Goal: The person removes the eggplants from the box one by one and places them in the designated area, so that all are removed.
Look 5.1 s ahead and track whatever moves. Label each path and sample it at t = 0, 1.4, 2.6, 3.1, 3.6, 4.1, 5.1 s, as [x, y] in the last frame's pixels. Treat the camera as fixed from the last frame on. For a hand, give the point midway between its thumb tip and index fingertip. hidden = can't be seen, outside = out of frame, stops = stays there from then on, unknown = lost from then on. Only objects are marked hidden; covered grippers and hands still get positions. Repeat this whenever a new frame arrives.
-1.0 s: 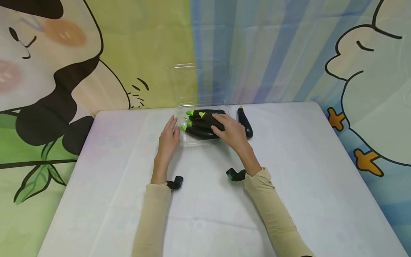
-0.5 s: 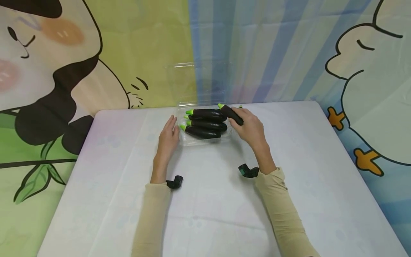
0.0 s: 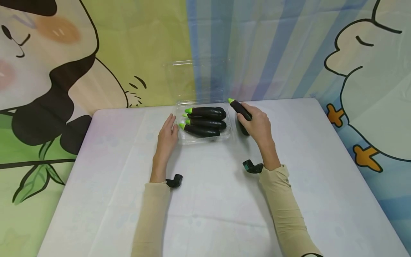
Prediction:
dark purple eggplant with green stem: [242, 111] [249, 112] [253, 110] [253, 108] [256, 109] [258, 110] [259, 114]
right hand: [239, 108] [249, 108] [250, 106] [252, 105] [254, 109] [257, 108] [259, 113]

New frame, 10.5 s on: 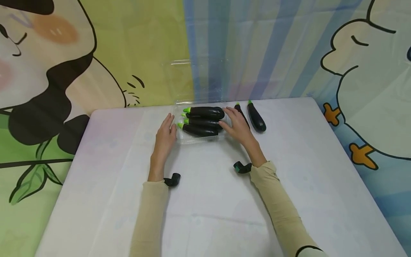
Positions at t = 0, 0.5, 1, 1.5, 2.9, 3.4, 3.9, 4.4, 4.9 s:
dark purple eggplant with green stem: [205, 111] [205, 111] [203, 112] [204, 112] [216, 117] [222, 117] [230, 117] [238, 117] [247, 115]
right hand: [220, 115] [204, 110] [197, 111] [198, 110] [215, 116] [221, 118] [232, 115] [238, 115] [247, 116]

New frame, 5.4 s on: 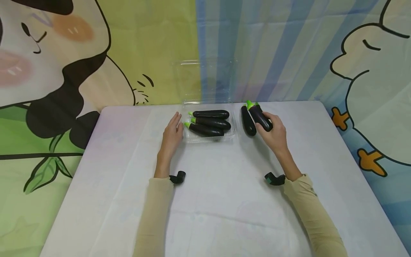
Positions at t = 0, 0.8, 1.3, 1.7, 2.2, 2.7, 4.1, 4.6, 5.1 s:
dark purple eggplant with green stem: [260, 117] [278, 115] stops
right hand: [260, 118] [279, 115] [277, 112] [276, 112] [275, 111] [274, 111] [283, 97] [251, 119] [221, 132]

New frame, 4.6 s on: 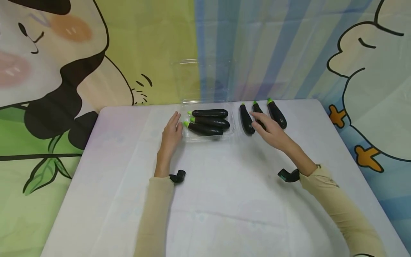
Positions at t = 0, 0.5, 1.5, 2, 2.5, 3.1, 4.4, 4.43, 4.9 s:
dark purple eggplant with green stem: [204, 129] [204, 129] [203, 129] [202, 129] [202, 129] [208, 122] [242, 139] [242, 140] [253, 149]
right hand: [250, 118] [221, 131] [190, 129] [191, 129] [191, 129] [201, 123] [239, 138] [239, 139] [252, 149]

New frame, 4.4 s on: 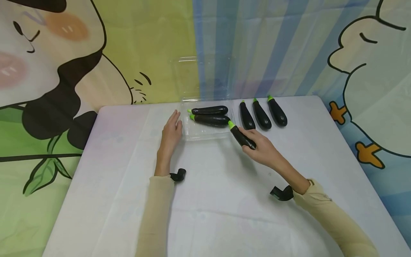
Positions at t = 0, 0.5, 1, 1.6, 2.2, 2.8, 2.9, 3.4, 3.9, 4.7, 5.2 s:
dark purple eggplant with green stem: [243, 138] [253, 147] [256, 153] [257, 154] [256, 155] [255, 155] [255, 155] [256, 156] [256, 156] [256, 157] [259, 158]
right hand: [240, 137] [253, 147] [255, 151] stops

